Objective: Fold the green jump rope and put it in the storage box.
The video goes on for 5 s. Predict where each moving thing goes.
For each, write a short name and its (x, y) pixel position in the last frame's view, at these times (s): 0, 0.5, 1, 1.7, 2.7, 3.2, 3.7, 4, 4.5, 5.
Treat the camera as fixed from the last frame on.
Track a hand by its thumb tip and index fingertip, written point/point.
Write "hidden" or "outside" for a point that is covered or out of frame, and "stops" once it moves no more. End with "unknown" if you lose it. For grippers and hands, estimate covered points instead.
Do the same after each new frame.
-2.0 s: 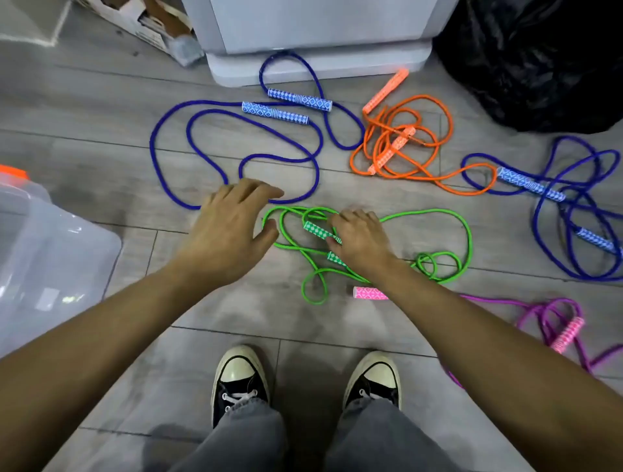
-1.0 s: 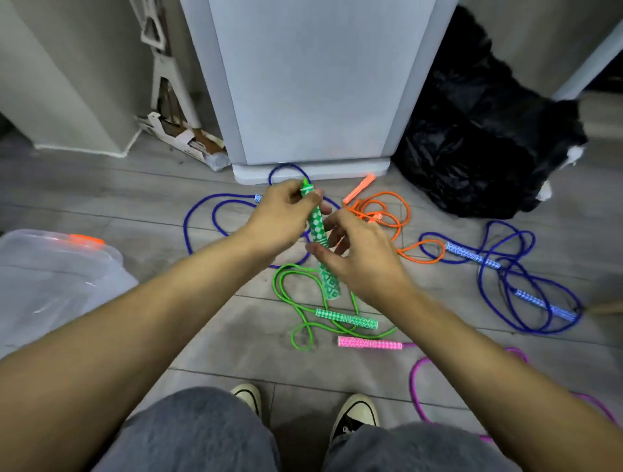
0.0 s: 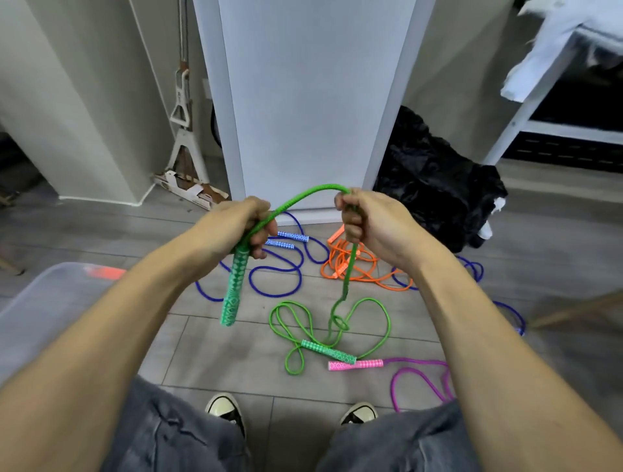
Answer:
green jump rope: (336, 297) (332, 297) (327, 281) (284, 280) (286, 263) (274, 269) (284, 254) (278, 249) (287, 251) (287, 255)
left hand: (268, 208)/(275, 233) (198, 157)/(210, 180) (270, 198)/(288, 206) (272, 194)/(289, 204) (153, 161)/(159, 157) (229, 169)/(236, 168) (179, 155)/(192, 155) (232, 175)/(244, 184) (274, 203)/(295, 214) (284, 216)/(292, 219)
right hand: (341, 197)/(338, 208) (395, 157)/(389, 175) (363, 164)/(340, 174) (283, 201)/(281, 206) (339, 277)/(346, 275) (266, 254)/(274, 255) (325, 276)/(332, 271) (308, 203)/(307, 216) (295, 198)/(302, 204) (299, 208)/(325, 222)

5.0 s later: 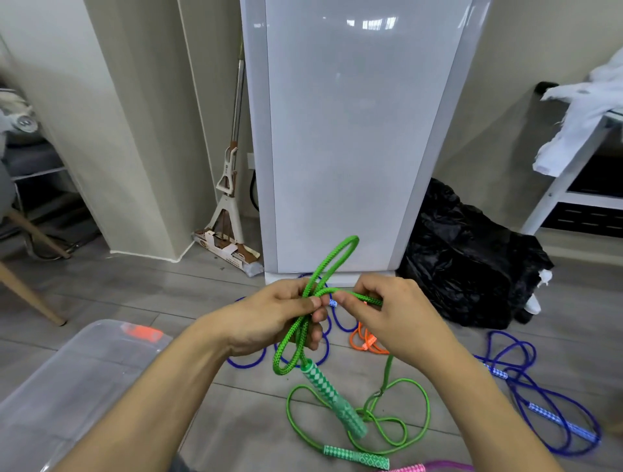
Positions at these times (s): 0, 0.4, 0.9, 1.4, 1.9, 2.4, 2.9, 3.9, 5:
green jump rope: (326, 346) (290, 285) (313, 323) (318, 332) (287, 302) (269, 314) (323, 328) (263, 288) (233, 276)
left hand: (323, 300)/(330, 303) (249, 254)/(258, 260) (312, 276)/(329, 288) (323, 276)/(329, 293) (256, 247)/(264, 250) (255, 245)/(266, 248) (326, 272)/(338, 293) (244, 235)/(256, 248) (225, 232)/(235, 242)
right hand: (338, 294)/(363, 308) (411, 294)/(414, 314) (359, 269)/(347, 283) (324, 287)/(330, 288) (337, 309)/(337, 341) (371, 302)/(373, 321) (345, 277)/(345, 295) (376, 341)/(371, 321) (380, 316)/(389, 338)

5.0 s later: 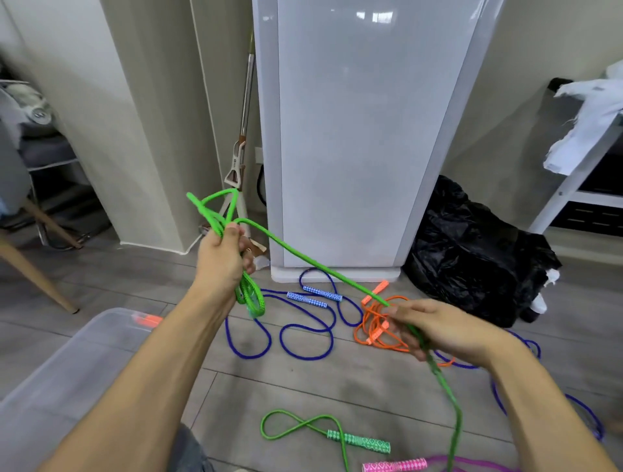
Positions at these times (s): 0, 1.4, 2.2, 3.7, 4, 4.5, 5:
green jump rope: (243, 268) (253, 265) (326, 304) (320, 314) (287, 287) (236, 275) (329, 300)
left hand: (236, 225)/(246, 235) (238, 225)/(239, 230) (340, 266)/(348, 281) (338, 271)/(337, 292) (280, 239)/(292, 250) (231, 224)/(240, 233) (345, 272)/(350, 290)
right hand: (386, 310)/(394, 332) (354, 318)/(377, 347) (356, 267)/(360, 281) (328, 286)/(333, 293) (329, 299)/(351, 329) (389, 306)/(398, 329) (359, 270)/(359, 290)

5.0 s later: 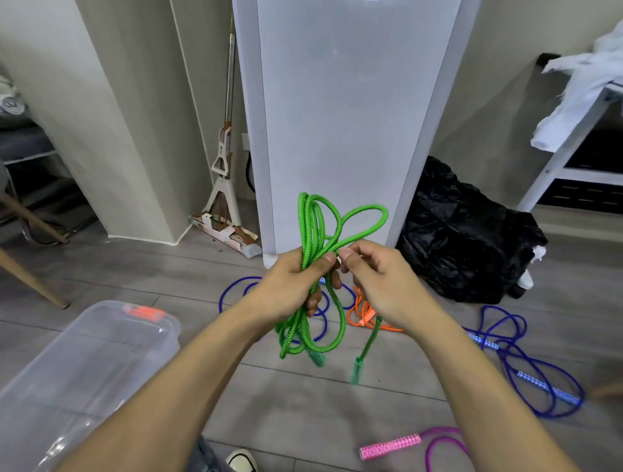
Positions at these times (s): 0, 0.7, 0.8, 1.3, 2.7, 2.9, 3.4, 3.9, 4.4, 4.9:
green jump rope: (316, 282) (291, 275) (299, 273) (393, 332) (323, 295) (332, 295) (324, 278) (326, 291) (345, 272) (313, 274)
left hand: (331, 254)/(337, 272) (312, 267)/(292, 274) (316, 288)/(296, 287) (408, 352)/(386, 349) (340, 280)/(336, 275) (338, 279)/(332, 277) (323, 266)/(324, 248) (319, 287)/(319, 282) (323, 247)/(328, 240) (302, 259)/(301, 252)
right hand: (345, 251)/(346, 271) (377, 241)/(371, 252) (367, 247)/(362, 252) (390, 250)/(381, 248) (332, 292)/(335, 286) (333, 294)/(347, 296) (337, 283)/(344, 262) (346, 279)/(343, 277) (369, 290)/(368, 285) (324, 287)/(329, 300)

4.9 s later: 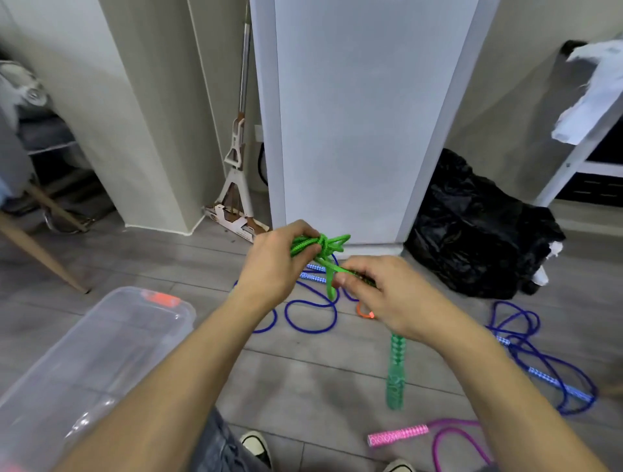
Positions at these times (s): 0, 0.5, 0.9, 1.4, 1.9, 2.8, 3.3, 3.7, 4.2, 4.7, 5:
green jump rope: (328, 263) (355, 274) (319, 249) (320, 270) (339, 270) (342, 265) (342, 250) (358, 241) (362, 261) (355, 281) (352, 277)
left hand: (317, 249)/(316, 241) (335, 249)/(348, 245) (301, 226)/(302, 220) (316, 251)/(321, 260) (339, 268)/(344, 279) (334, 268)/(337, 277) (327, 259)/(336, 259) (317, 264)/(337, 247) (337, 284)/(342, 263) (353, 268)/(361, 285) (347, 267)/(353, 271)
right hand: (339, 275)/(344, 288) (373, 253)/(373, 256) (339, 277)/(322, 283) (337, 274)/(330, 268) (342, 269)/(337, 269) (352, 242)/(371, 261) (370, 233)/(379, 252) (392, 229)/(394, 232) (391, 236)/(382, 252) (348, 253)/(357, 273) (348, 253)/(353, 249)

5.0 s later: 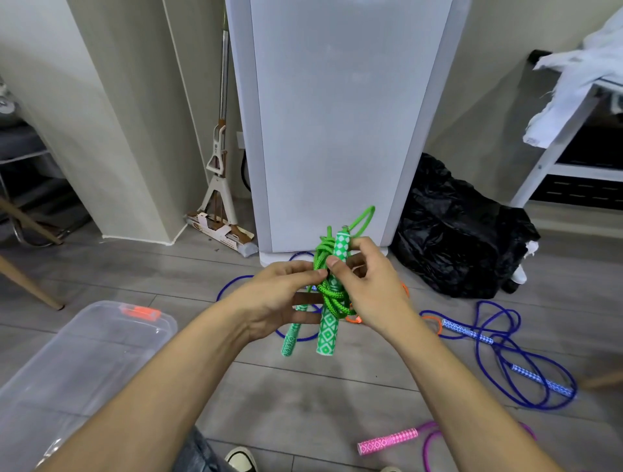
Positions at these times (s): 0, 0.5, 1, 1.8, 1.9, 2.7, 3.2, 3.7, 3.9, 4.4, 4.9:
green jump rope: (333, 282) (314, 262) (301, 264) (303, 264) (297, 282) (267, 284) (258, 288) (194, 315) (166, 336) (105, 363) (101, 371)
left hand: (328, 272)/(335, 275) (303, 250)/(312, 248) (286, 231)/(295, 230) (287, 223)/(309, 249) (296, 237)/(307, 252) (241, 219)/(239, 235) (217, 213)/(216, 231) (173, 294)/(185, 279) (164, 303)/(181, 303) (110, 318)/(123, 326) (94, 345)/(103, 347)
right hand: (329, 258)/(333, 254) (308, 290)/(332, 234) (331, 345)/(314, 307) (324, 307)/(314, 295) (326, 310)/(313, 297) (295, 322)/(309, 329) (299, 328)/(300, 357) (286, 330)/(283, 324) (251, 294)/(234, 290) (126, 295)/(117, 294) (133, 316)/(131, 317)

